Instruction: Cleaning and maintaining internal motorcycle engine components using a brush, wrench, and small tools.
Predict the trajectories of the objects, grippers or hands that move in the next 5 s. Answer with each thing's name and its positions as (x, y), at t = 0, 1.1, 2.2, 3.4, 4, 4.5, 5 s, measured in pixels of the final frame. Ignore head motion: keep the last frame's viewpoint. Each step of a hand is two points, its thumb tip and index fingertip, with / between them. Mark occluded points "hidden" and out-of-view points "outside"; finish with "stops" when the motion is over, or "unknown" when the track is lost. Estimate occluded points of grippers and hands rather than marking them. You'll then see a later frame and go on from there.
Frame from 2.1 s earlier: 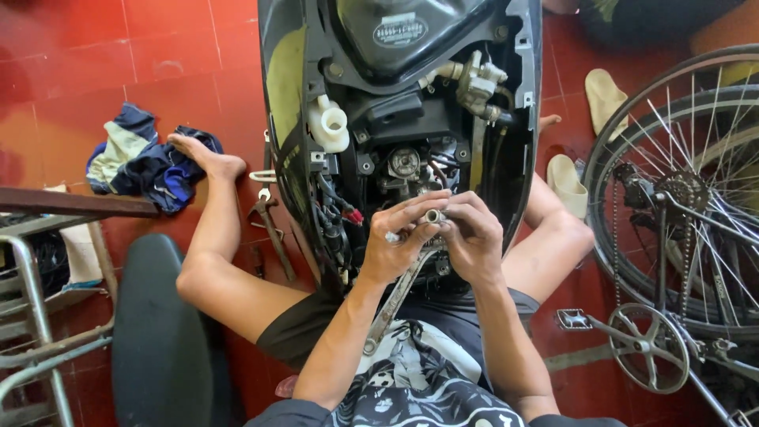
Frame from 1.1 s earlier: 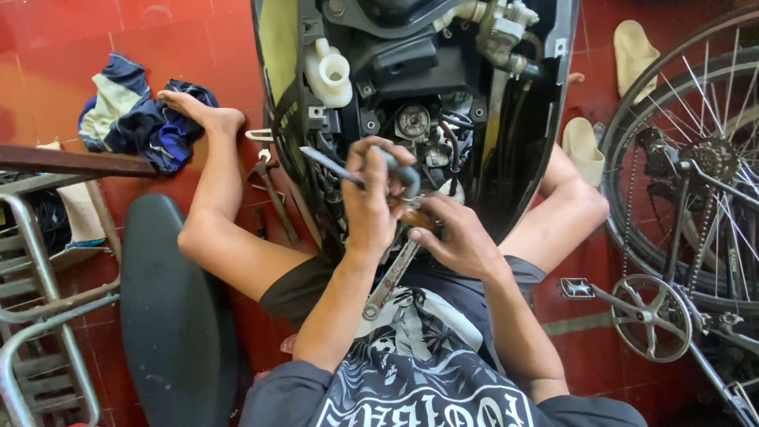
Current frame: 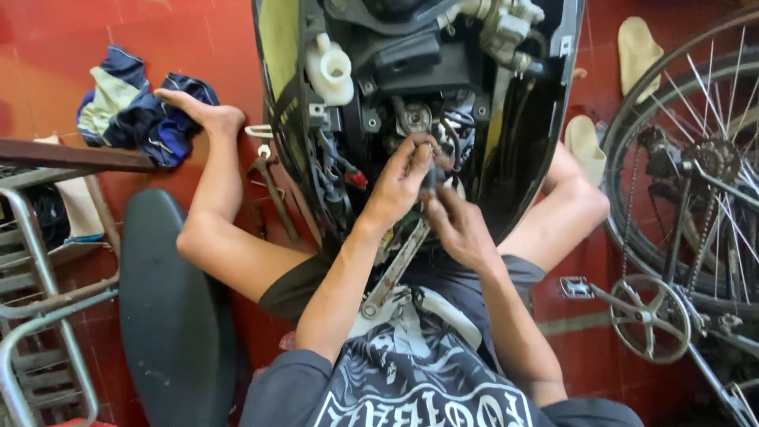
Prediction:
yellow-handled brush: hidden (468, 228) (451, 156) (460, 110) (453, 130) stops
orange-handled flat screwdriver: hidden (385, 216) (406, 223) stops
gray elbow hose with metal end: (433, 178) (394, 184) hidden hidden hidden hidden hidden
left hand: (431, 146)/(442, 150) (398, 178)/(408, 170) (427, 175)/(424, 183) (421, 166)/(422, 177) (420, 168)/(420, 176) (421, 168)/(419, 173) (424, 166)/(424, 178)
right hand: (434, 204)/(426, 195) (439, 249)/(430, 238) (457, 187)/(463, 164) (456, 113)/(464, 98) (442, 165)/(454, 136) (446, 164)/(453, 135) (461, 165)/(458, 134)

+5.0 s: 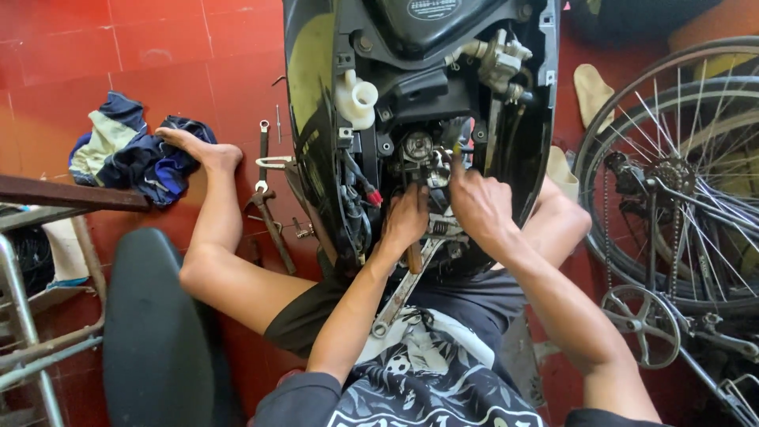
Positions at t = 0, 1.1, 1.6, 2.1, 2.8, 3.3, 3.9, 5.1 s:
yellow-handled brush: (457, 147) (458, 133) (464, 133) (461, 135) (463, 164) (461, 161) (458, 145) (454, 152)
right hand: (461, 185)/(455, 157) (477, 143)/(472, 145) (479, 143)/(476, 142) (473, 136)/(476, 140) (480, 182)/(474, 158) (474, 197)/(471, 176) (458, 186)/(461, 160) (460, 183)/(464, 165)

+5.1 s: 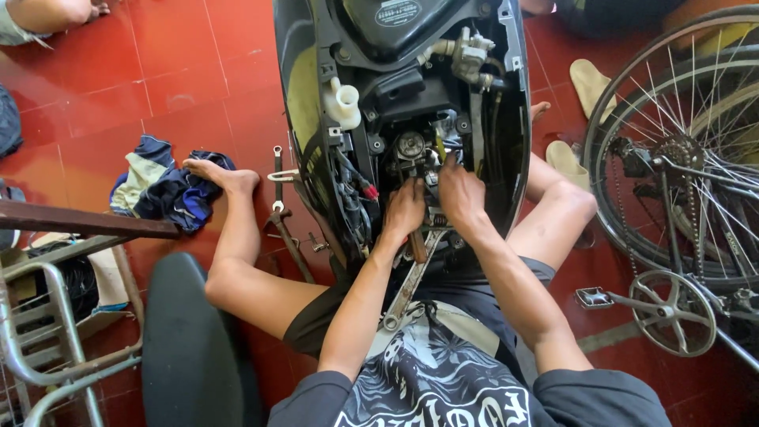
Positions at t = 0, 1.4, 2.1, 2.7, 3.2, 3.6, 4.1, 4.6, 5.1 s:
yellow-handled brush: (440, 146) (447, 133) (445, 137) (449, 125) (443, 138) (432, 139) (440, 126) (429, 129) hidden
right hand: (449, 174)/(452, 157) (444, 160)/(450, 147) (446, 160)/(449, 154) (437, 137)/(441, 128) (449, 165)/(450, 155) (453, 168)/(443, 148) (449, 149)/(445, 146) (432, 145)/(427, 143) (419, 140)/(422, 145)

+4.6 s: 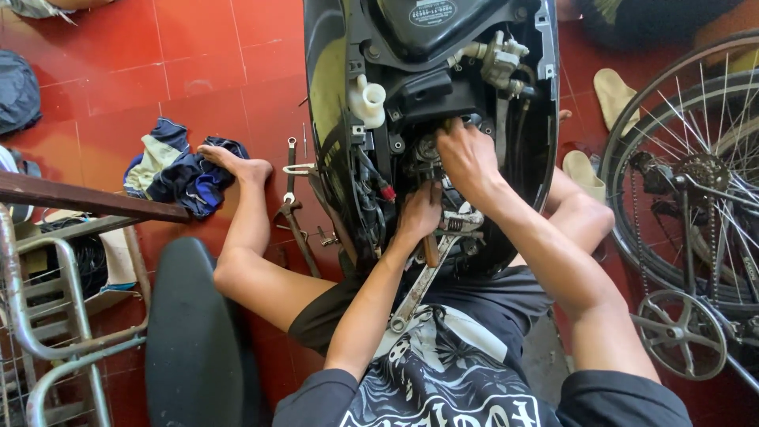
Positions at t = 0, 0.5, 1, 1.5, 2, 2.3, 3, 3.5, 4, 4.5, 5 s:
yellow-handled brush: (449, 126) hidden hidden hidden hidden hidden (466, 142) (458, 150) (457, 136) (461, 131) (472, 137)
right hand: (451, 143)/(446, 140) (438, 137)/(440, 141) (469, 144)/(470, 148) (459, 132)/(457, 132) (453, 143)/(452, 151) (475, 168)/(475, 178) (470, 168)/(479, 150) (466, 174)/(472, 167) (456, 151)/(457, 156) (464, 156)/(471, 152) (472, 179)/(483, 156)

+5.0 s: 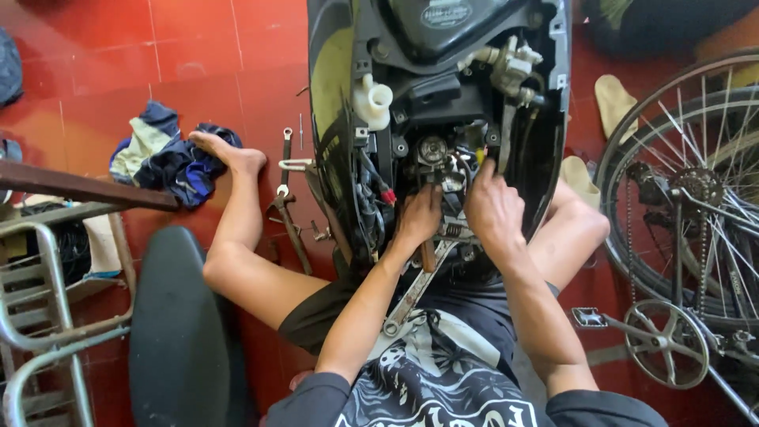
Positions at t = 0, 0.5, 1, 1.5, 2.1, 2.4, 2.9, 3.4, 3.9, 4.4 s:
yellow-handled brush: (479, 149) (460, 146) (458, 146) (461, 145) (463, 141) (459, 143) (461, 140) (463, 153) (458, 140) (458, 144)
right hand: (476, 193)/(489, 170) (453, 166)/(466, 146) (453, 157)/(463, 143) (442, 167)/(453, 161) (464, 137)/(457, 138) (450, 159)/(455, 154) (451, 155)/(455, 145) (466, 180)/(466, 176) (466, 171)/(467, 150) (459, 175)/(464, 154)

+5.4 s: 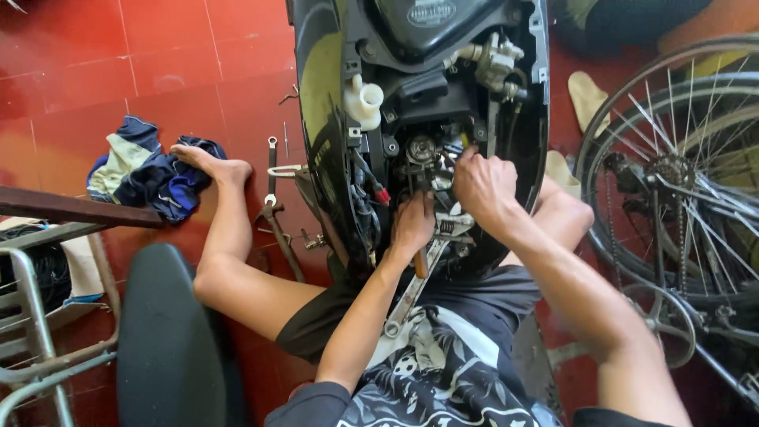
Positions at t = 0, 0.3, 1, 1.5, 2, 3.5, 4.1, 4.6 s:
yellow-handled brush: (463, 140) (457, 134) (454, 153) (447, 139) (449, 151) (446, 136) (452, 148) (453, 138)
right hand: (470, 170)/(477, 158) (459, 161)/(463, 147) (463, 180)/(462, 169) (435, 164)/(446, 149) (445, 172)/(458, 156) (442, 144)/(440, 153) (448, 173)/(446, 172) (447, 159)/(449, 154)

